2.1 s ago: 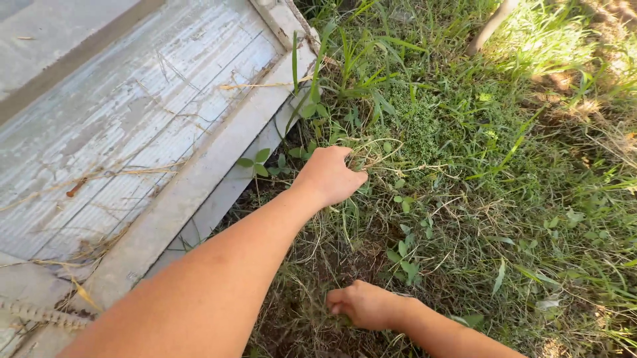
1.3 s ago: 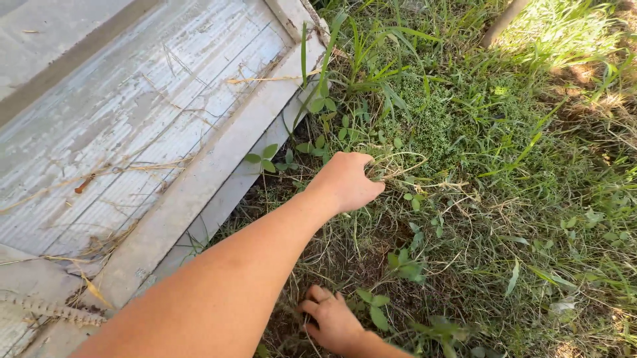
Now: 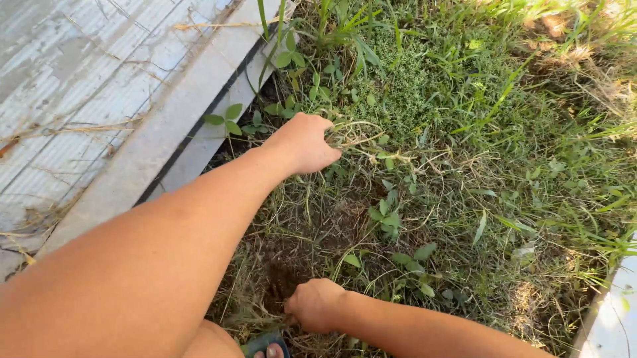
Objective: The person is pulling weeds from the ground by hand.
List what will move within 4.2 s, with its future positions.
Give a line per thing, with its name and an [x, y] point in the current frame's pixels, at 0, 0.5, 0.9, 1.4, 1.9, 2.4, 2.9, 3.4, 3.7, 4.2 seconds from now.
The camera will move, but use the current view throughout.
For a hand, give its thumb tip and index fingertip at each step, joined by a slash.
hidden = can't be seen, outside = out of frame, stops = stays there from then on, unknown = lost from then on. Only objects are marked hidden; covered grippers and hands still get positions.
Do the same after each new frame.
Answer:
bunch of weeds and grass: [340, 136] [332, 138] [340, 135] [345, 259] [347, 211] [338, 74] [358, 55] [316, 61] [250, 29] [268, 36]
left hand: [338, 154]/[329, 146] [327, 157]/[317, 146] [335, 153]/[325, 149] [364, 242]/[354, 258] [342, 226]/[338, 222] [358, 98]/[331, 69] [377, 45]/[386, 59] [340, 72]/[337, 82] [269, 37]/[267, 31] [278, 45]/[269, 37]
right hand: [304, 324]/[298, 324] [348, 216]/[344, 213] [364, 197]/[364, 208] [364, 201]/[366, 205] [346, 172]/[340, 178] [409, 68]/[402, 81] [380, 14]/[362, 25] [341, 51]/[331, 55] [286, 244]/[300, 249] [359, 228]/[350, 233]

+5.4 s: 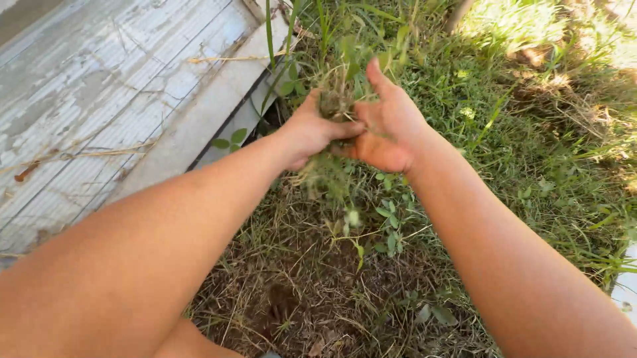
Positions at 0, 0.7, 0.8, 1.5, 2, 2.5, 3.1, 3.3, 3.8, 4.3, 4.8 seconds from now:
bunch of weeds and grass: [336, 101] [323, 110] [301, 97] [318, 105] [335, 99] [353, 164] [320, 108] [337, 110] [324, 154] [358, 187] [326, 239]
left hand: [360, 125]/[338, 94] [320, 141]/[316, 107] [296, 118]/[288, 91] [317, 131]/[298, 105] [330, 124]/[313, 93] [333, 184]/[329, 148] [330, 129]/[326, 123] [350, 117]/[343, 126] [328, 153]/[311, 155] [345, 208]/[330, 170] [337, 268]/[327, 254]
right hand: [376, 62]/[327, 92] [364, 145]/[362, 140] [346, 163]/[343, 165] [308, 325]/[309, 320] [313, 286]/[313, 289] [315, 277]/[318, 278] [378, 116]/[375, 113] [348, 135]/[346, 134] [387, 222]/[387, 232] [366, 272]/[376, 244] [353, 266]/[355, 262]

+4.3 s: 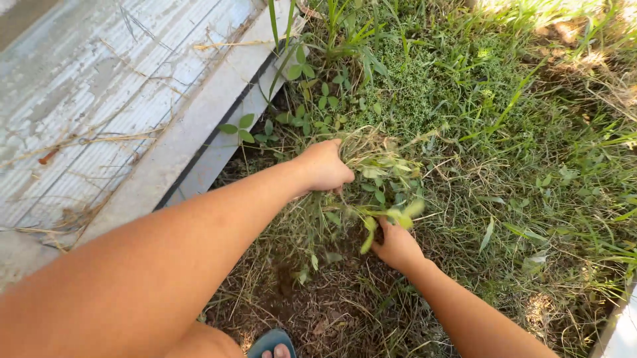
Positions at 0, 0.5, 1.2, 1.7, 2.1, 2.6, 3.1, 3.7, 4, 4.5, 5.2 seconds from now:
bunch of weeds and grass: [363, 159] [328, 208] [321, 153] [310, 155] [303, 151] [266, 129] [257, 151] [283, 149] [287, 149] [321, 159] [303, 158]
left hand: [349, 179]/[337, 141] [337, 236]/[328, 223] [339, 180]/[331, 174] [329, 176]/[306, 166] [323, 170]/[295, 155] [279, 150]/[253, 133] [280, 170]/[258, 161] [303, 168]/[281, 156] [305, 170]/[283, 157] [335, 184]/[302, 165] [321, 178]/[301, 169]
right hand: [369, 245]/[382, 219] [357, 237]/[359, 234] [452, 171]/[451, 167] [526, 119]/[519, 117] [393, 239]/[385, 231] [344, 238]/[340, 222] [347, 215]/[358, 188] [361, 205]/[354, 204] [359, 215]/[360, 214] [395, 210]/[391, 212] [378, 200]/[375, 197]

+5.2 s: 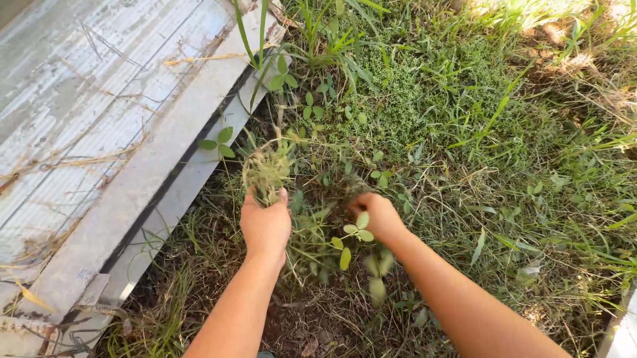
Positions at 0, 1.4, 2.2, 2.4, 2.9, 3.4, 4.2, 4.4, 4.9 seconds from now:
bunch of weeds and grass: [267, 174] [289, 177] [270, 173] [267, 172] [270, 173] [276, 171] [307, 176] [361, 196] [395, 210]
left hand: [284, 192]/[267, 185] [299, 196]/[279, 182] [283, 201]/[261, 187] [283, 193]/[257, 180] [285, 190]/[247, 181] [292, 189]/[259, 178] [321, 197]/[304, 181] [371, 222]/[342, 196] [420, 249]/[422, 242]
right hand: [352, 208]/[351, 205] [367, 224]/[360, 216] [389, 205]/[391, 204] [380, 209]/[386, 208] [379, 211]/[391, 202] [380, 221]/[379, 202] [436, 197]/[428, 200] [411, 201]/[402, 196] [418, 201]/[410, 196]

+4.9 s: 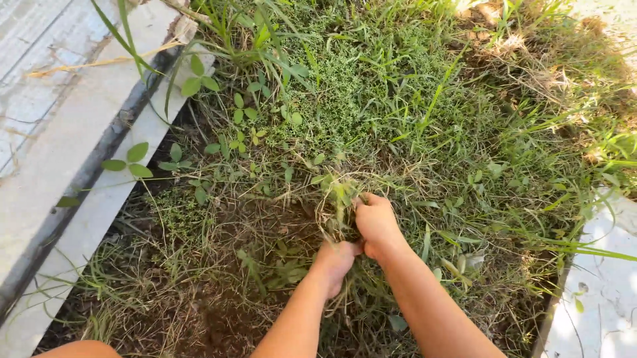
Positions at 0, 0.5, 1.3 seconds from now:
bunch of weeds and grass: [336, 211] [314, 192] [203, 185]
left hand: [365, 245]/[367, 237] [339, 232]/[342, 218] [217, 215]/[191, 204]
right hand: [356, 199]/[349, 194] [324, 182]/[311, 176] [294, 263]/[290, 263]

